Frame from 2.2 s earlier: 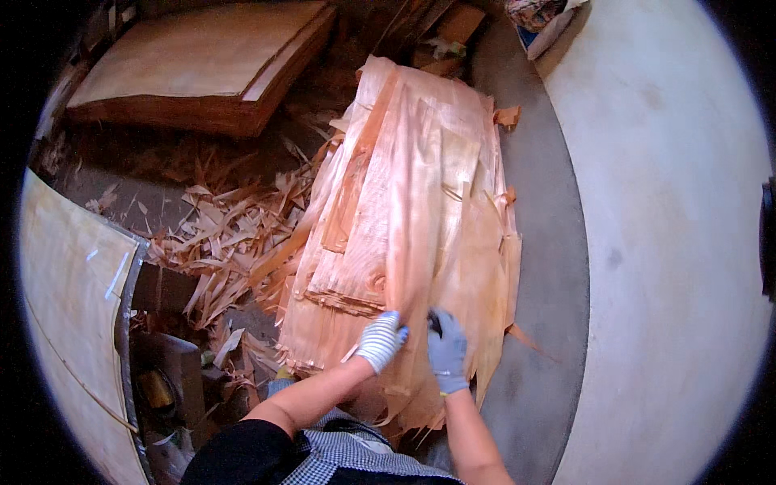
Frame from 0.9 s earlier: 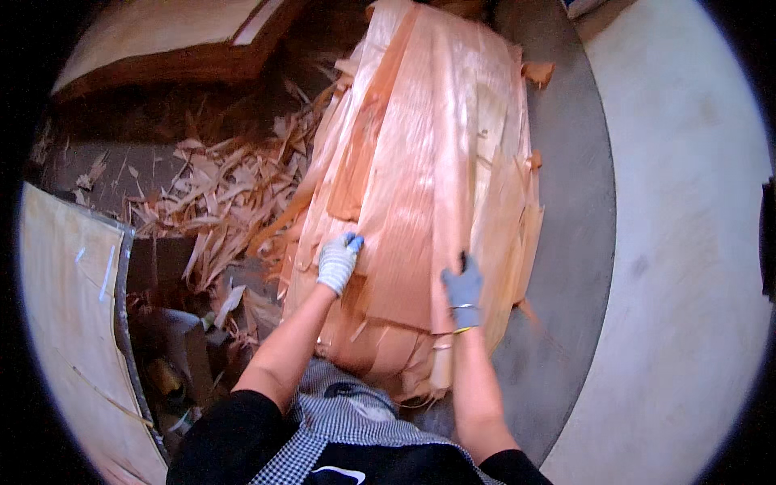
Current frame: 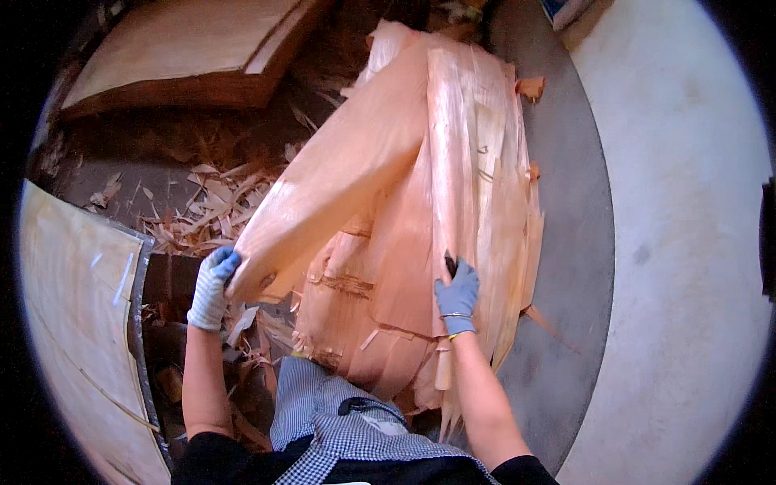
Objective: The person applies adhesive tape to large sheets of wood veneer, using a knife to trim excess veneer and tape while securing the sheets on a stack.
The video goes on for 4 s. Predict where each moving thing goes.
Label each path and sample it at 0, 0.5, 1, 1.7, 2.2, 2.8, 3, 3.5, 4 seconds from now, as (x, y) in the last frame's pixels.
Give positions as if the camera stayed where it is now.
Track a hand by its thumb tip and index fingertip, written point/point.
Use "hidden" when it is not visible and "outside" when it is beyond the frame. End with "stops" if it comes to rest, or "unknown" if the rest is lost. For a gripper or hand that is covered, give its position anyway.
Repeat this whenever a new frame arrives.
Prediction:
pinkish veneer sheet: (333, 170) (237, 359) outside outside outside hidden hidden hidden hidden
small black knife: (451, 264) (381, 313) (316, 377) (224, 453) outside hidden hidden hidden outside
left hand: (236, 258)/(242, 256) (189, 457)/(187, 446) unknown
right hand: (440, 282)/(461, 262) (373, 319)/(371, 310) (301, 393)/(298, 375) (218, 453)/(219, 452) outside unknown

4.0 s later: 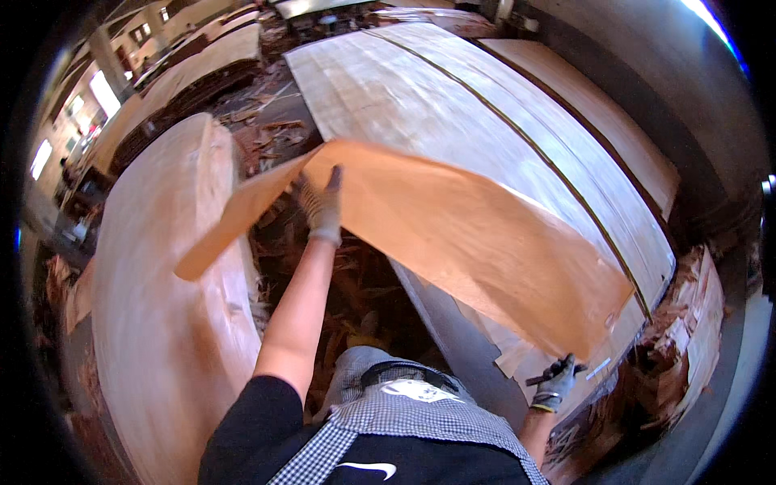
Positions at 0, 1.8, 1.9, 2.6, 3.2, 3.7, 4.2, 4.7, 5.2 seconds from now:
pinkish veneer sheet: (424, 218) (462, 254) (446, 251) (464, 300) (466, 305) (469, 312) (448, 271) (448, 268) (418, 209)
small black knife: (540, 378) (524, 433) (517, 425) (500, 434) (503, 423) (505, 444) (511, 411) (513, 390) (414, 223)
left hand: (339, 169)/(303, 160) (430, 242)/(430, 246) (419, 242)/(419, 246) (386, 241)/(382, 244) (384, 244)/(380, 247) (391, 256)/(387, 259) (402, 263)/(400, 270) (414, 277)/(412, 292) (358, 189)/(361, 184)
right hand: (573, 355)/(566, 362) (521, 423)/(522, 425) (516, 419)/(517, 421) (505, 427)/(500, 430) (509, 421)/(511, 425) (508, 437)/(504, 438) (506, 408)/(511, 404) (509, 390)/(505, 392) (412, 230)/(414, 229)

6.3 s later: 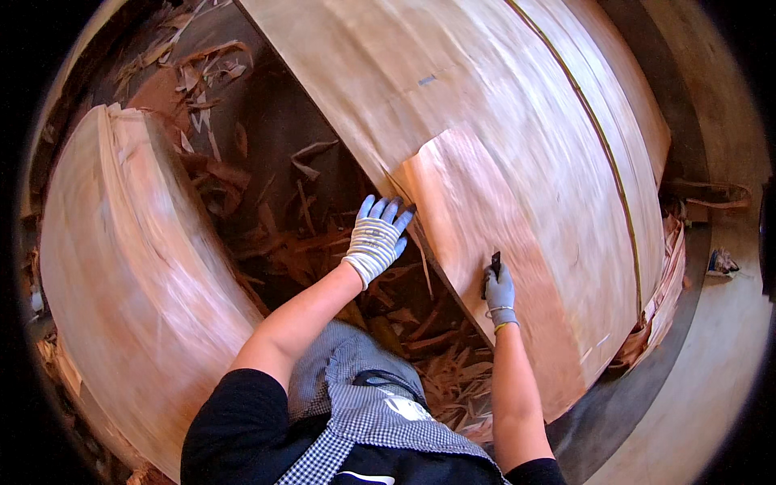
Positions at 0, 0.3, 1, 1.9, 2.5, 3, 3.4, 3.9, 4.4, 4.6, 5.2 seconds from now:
small black knife: (496, 263) (492, 258) (494, 259) (489, 240) (393, 182) (433, 227) (401, 189) (515, 304) (545, 366) (550, 393) (567, 398)
left hand: (403, 237)/(408, 214) (405, 231)/(403, 216) (395, 189)/(378, 156) (382, 182)/(393, 171) (382, 185)/(394, 168) (386, 185)/(392, 166) (390, 191)/(392, 167) (463, 238)/(475, 223) (504, 284)/(518, 271) (500, 279)/(511, 264) (492, 275)/(506, 263)
right hand: (488, 270)/(491, 267) (487, 267)/(489, 265) (488, 267)/(491, 265) (479, 245)/(481, 243) (400, 204)/(403, 199) (435, 240)/(440, 236) (423, 203)/(424, 198) (515, 312)/(517, 311) (547, 373)/(546, 369) (551, 401)/(552, 398) (565, 400)/(571, 397)

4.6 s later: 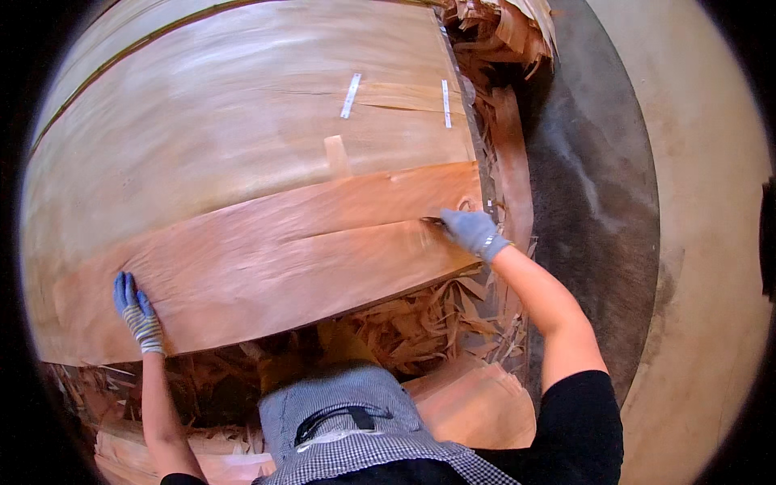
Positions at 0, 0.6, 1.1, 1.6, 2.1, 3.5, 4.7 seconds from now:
small black knife: (433, 221) (450, 206) (273, 188) (189, 270) (218, 282) (56, 274) (51, 258)
narrow veneer strip: hidden hidden (186, 253) (126, 246) (103, 262) (59, 263) (60, 268)
left hand: (139, 291)/(127, 273) (139, 294)/(129, 276) (156, 291)/(138, 272) (171, 284)/(152, 263) (88, 334)/(69, 320) (46, 288)/(42, 274) (55, 286)/(51, 278)
right hand: (448, 225)/(446, 219) (452, 212)/(453, 198) (275, 193)/(273, 184) (186, 271)/(191, 265) (221, 291)/(220, 281) (57, 280)/(59, 274) (52, 259)/(54, 252)

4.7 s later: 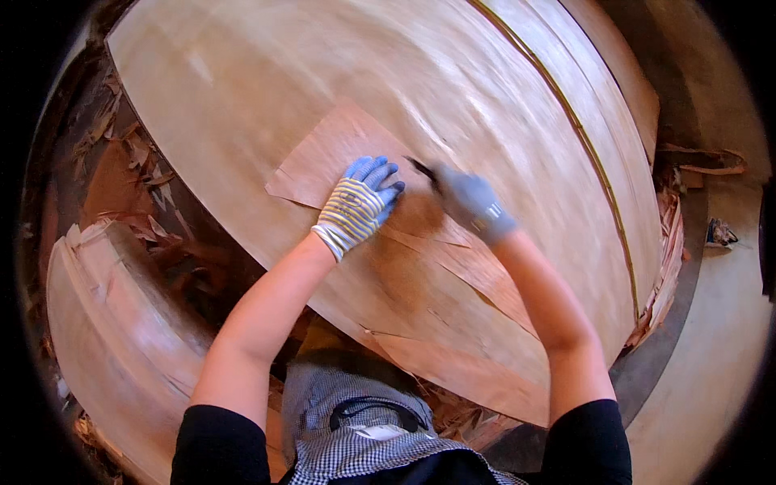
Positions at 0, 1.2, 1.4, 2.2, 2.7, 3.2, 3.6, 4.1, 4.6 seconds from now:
small black knife: (422, 170) (521, 263) (523, 261) (575, 403) outside outside outside outside (567, 464)
narrow veneer strip: (455, 236) (476, 252) (477, 254) (533, 367) (584, 461) (543, 478) (479, 482) (492, 484) (555, 450)
left hand: (391, 202)/(400, 189) (387, 192)/(390, 177) (389, 189)/(393, 175) (472, 262)/(480, 235) outside (510, 466)/(515, 461) (536, 427)/(540, 422) (557, 412)/(561, 408) (560, 402)/(568, 396)
right hand: (437, 189)/(442, 183) (516, 275)/(524, 268) (517, 273)/(524, 265) (579, 405)/(587, 402) outside outside outside outside (563, 465)/(568, 463)

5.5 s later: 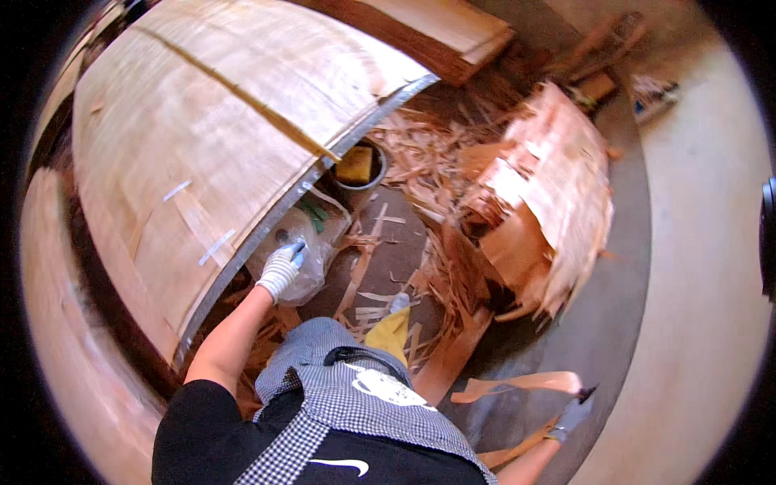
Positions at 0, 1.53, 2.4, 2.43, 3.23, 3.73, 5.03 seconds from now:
small black knife: (586, 394) (261, 286) (184, 310) (187, 310) (160, 264) (173, 429) (134, 233)
white tape strip: (297, 251) (268, 308) (198, 325) (201, 324) (202, 298) (172, 367) (126, 243)
left hand: (299, 256)/(299, 246) (297, 355)/(292, 341) (196, 341)/(179, 331) (196, 340)/(181, 331) (160, 288)/(154, 278) (155, 383)/(145, 377) (108, 229)/(111, 213)
right hand: (579, 394)/(593, 386) (255, 300)/(255, 299) (188, 324)/(196, 317) (190, 324)/(198, 316) (160, 265)/(167, 262) (178, 436)/(171, 436) (129, 231)/(130, 234)

